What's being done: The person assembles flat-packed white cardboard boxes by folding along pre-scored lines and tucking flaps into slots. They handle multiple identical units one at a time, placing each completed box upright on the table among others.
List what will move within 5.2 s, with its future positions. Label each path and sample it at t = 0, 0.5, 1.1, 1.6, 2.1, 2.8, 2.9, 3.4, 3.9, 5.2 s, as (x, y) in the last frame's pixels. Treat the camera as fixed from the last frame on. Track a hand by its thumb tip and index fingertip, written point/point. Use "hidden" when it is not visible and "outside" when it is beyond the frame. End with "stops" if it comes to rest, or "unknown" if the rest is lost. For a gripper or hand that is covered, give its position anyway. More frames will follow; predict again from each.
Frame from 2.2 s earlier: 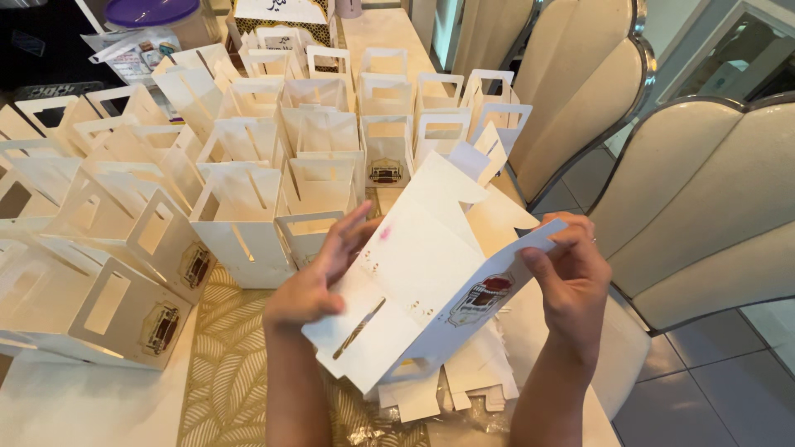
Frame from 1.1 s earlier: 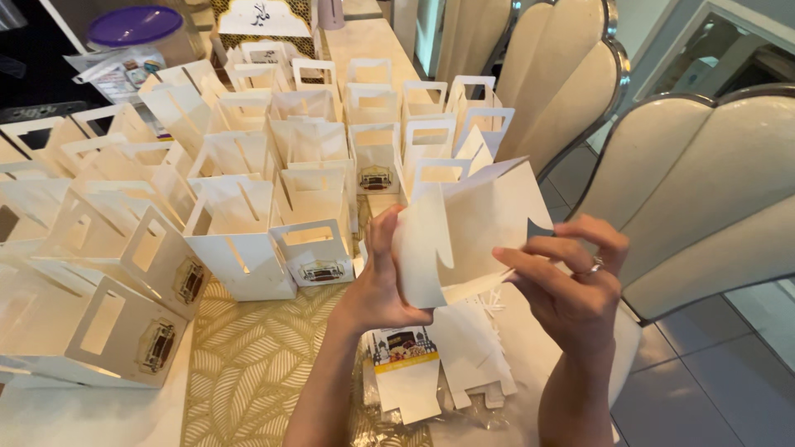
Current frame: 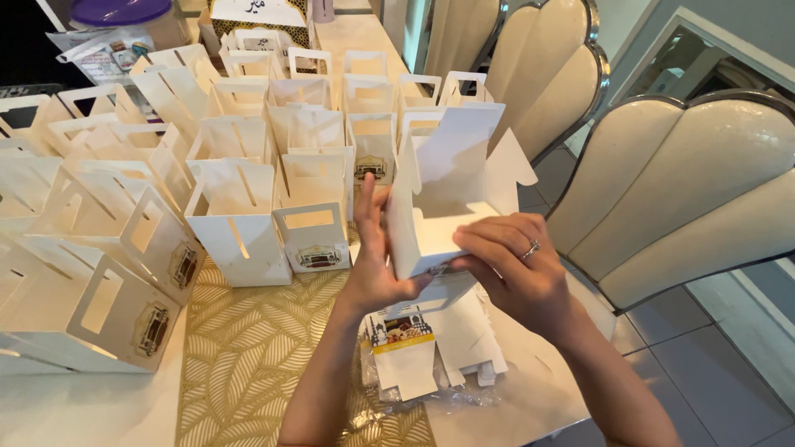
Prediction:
white cardboard gift box: (457, 211) (457, 211) (447, 206) (452, 233) (445, 267) (478, 297) (473, 284) (461, 250) (454, 226) (462, 235)
left hand: (427, 281)/(364, 175) (432, 279)/(378, 183) (416, 282)/(355, 182) (420, 301)/(399, 198) (392, 302)/(390, 188) (461, 322)/(433, 206) (462, 321)/(433, 209) (454, 301)/(432, 231) (452, 297)/(428, 235) (436, 308)/(422, 241)
right hand: (457, 259)/(466, 241) (453, 269)/(438, 262) (480, 253)/(479, 246) (441, 299)/(438, 234) (516, 255)/(514, 209) (514, 226)/(535, 225) (516, 226)/(537, 229) (504, 228)/(512, 228) (457, 269)/(467, 242) (502, 248)/(512, 231)

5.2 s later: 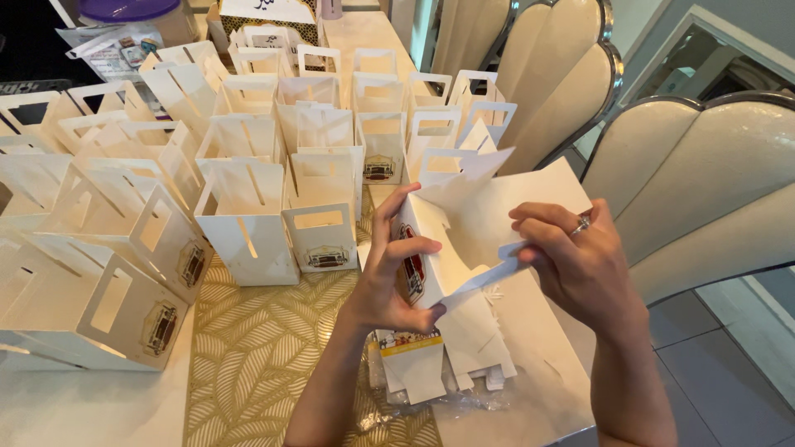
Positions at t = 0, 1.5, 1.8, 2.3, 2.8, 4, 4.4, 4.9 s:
white cardboard gift box: (472, 236) (472, 236) (473, 237) (493, 243) (485, 234) (470, 289) (456, 255) (446, 283)
left hand: (445, 310)/(432, 242) (456, 308)/(441, 240) (465, 315)/(437, 242) (464, 320)/(479, 263) (458, 306)/(461, 253) (412, 282)/(428, 209) (412, 240)/(418, 191) (400, 237)/(433, 212)
right hand: (513, 250)/(524, 233) (479, 287)/(480, 287) (479, 292)/(474, 257) (517, 259)/(517, 231) (508, 262)/(523, 251) (552, 253)/(554, 186) (515, 238)/(507, 197) (495, 266)/(497, 269)

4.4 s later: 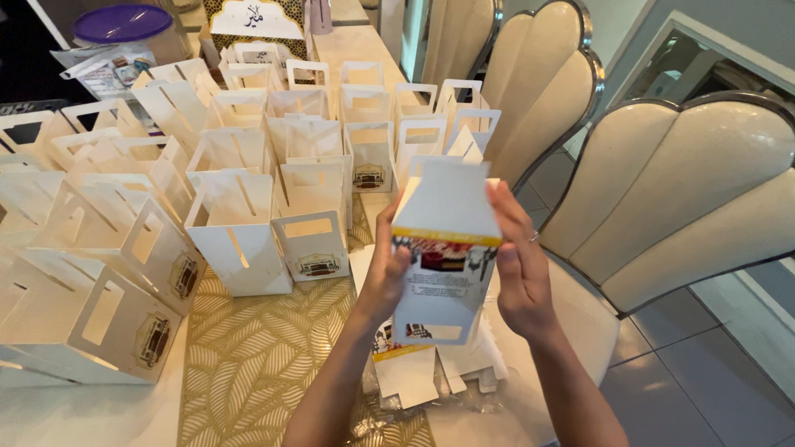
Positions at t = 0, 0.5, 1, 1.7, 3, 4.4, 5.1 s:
white cardboard gift box: (443, 258) (434, 286) (438, 297) (459, 281) (454, 269) (451, 251) (453, 248)
left hand: (400, 245)/(406, 197) (389, 242)/(422, 217) (368, 260)/(416, 222) (434, 353)/(440, 261) (443, 334)/(441, 254) (458, 300)/(418, 215) (446, 297)/(419, 231)
right hand: (499, 240)/(490, 201) (480, 268)/(482, 271) (509, 268)/(511, 261) (498, 282)/(498, 263) (468, 263)/(481, 246) (461, 276)/(465, 273) (489, 275)/(504, 276)

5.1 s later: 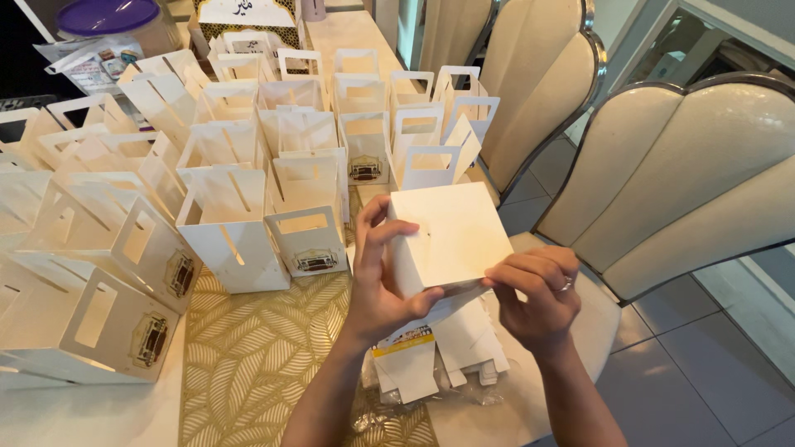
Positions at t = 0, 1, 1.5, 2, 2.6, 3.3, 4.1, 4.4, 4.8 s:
white cardboard gift box: (447, 242) (450, 259) (447, 260) (447, 263) (442, 261) (443, 242) (448, 237) (443, 224) (440, 220)
left hand: (441, 294)/(412, 226) (444, 329)/(453, 247) (444, 329)/(455, 248) (446, 330)/(456, 250) (446, 328)/(458, 251) (431, 299)/(417, 219) (455, 320)/(414, 234) (453, 314)/(424, 245) (458, 313)/(435, 253)
right hand: (485, 270)/(500, 270) (469, 244)/(472, 235) (474, 236)/(474, 233) (472, 237)/(476, 234) (472, 245)/(481, 239) (493, 258)/(494, 250) (504, 256)/(499, 265) (494, 260)/(510, 275) (489, 249)/(504, 265)

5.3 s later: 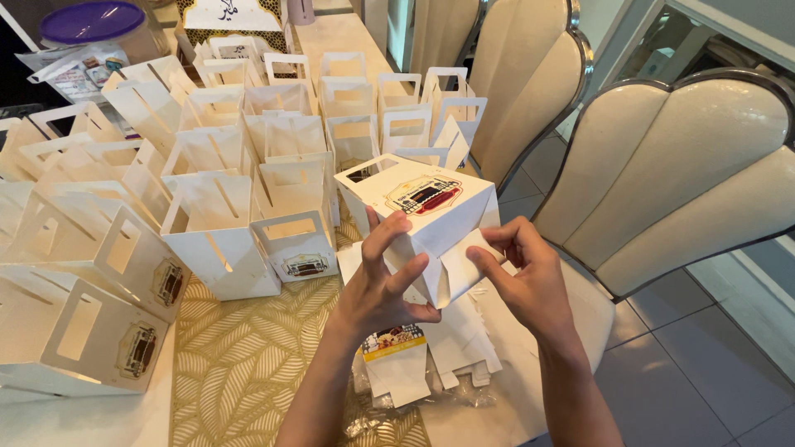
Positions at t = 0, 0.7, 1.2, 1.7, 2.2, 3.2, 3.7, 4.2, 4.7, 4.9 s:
white cardboard gift box: (429, 223) (422, 220) (435, 251) (404, 338) (250, 310) (206, 304) stops
white cardboard gift box: (425, 335) (425, 335) (425, 335) (425, 335) (425, 335) (425, 335) (406, 324) (413, 281) (426, 256) (424, 225)
left hand: (448, 315)/(424, 261) (445, 317)/(410, 258) (427, 298)/(381, 202) (337, 258)/(376, 247) (198, 351)/(212, 336) (338, 364)/(287, 335) (381, 337)/(364, 312) (363, 294)/(368, 282) (424, 250)/(405, 221) (401, 240)/(392, 225)
right hand: (472, 252)/(484, 241) (468, 263)/(487, 238) (470, 281)/(482, 257) (503, 351)/(463, 254) (310, 364)/(301, 321) (401, 317)/(404, 288) (437, 320)/(466, 295) (476, 266)/(469, 264) (435, 240)/(418, 224) (471, 212)/(471, 202)

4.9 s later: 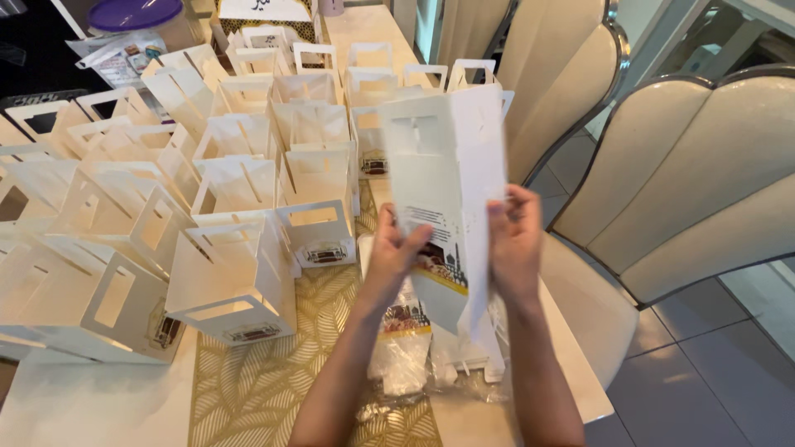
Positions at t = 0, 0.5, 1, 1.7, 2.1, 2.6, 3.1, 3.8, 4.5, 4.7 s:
white cardboard gift box: (447, 211) (440, 160) (436, 148) (455, 154) (453, 144) (442, 145) (474, 163) (460, 159) (432, 153) (440, 147)
left hand: (422, 230)/(414, 214) (367, 187)/(396, 174) (378, 194)/(396, 178) (434, 234)/(436, 168) (382, 219)/(412, 192) (400, 228)/(434, 211) (442, 241)/(457, 207) (430, 227)/(434, 204) (384, 203)/(388, 186) (393, 215)/(395, 188)
right hand: (494, 204)/(495, 194) (495, 185)/(532, 163) (482, 208)/(495, 173) (479, 258)/(456, 174) (501, 213)/(496, 199) (483, 191)/(511, 160) (483, 210)/(495, 200) (492, 214)/(495, 211) (454, 282)/(451, 233) (451, 258)/(460, 217)

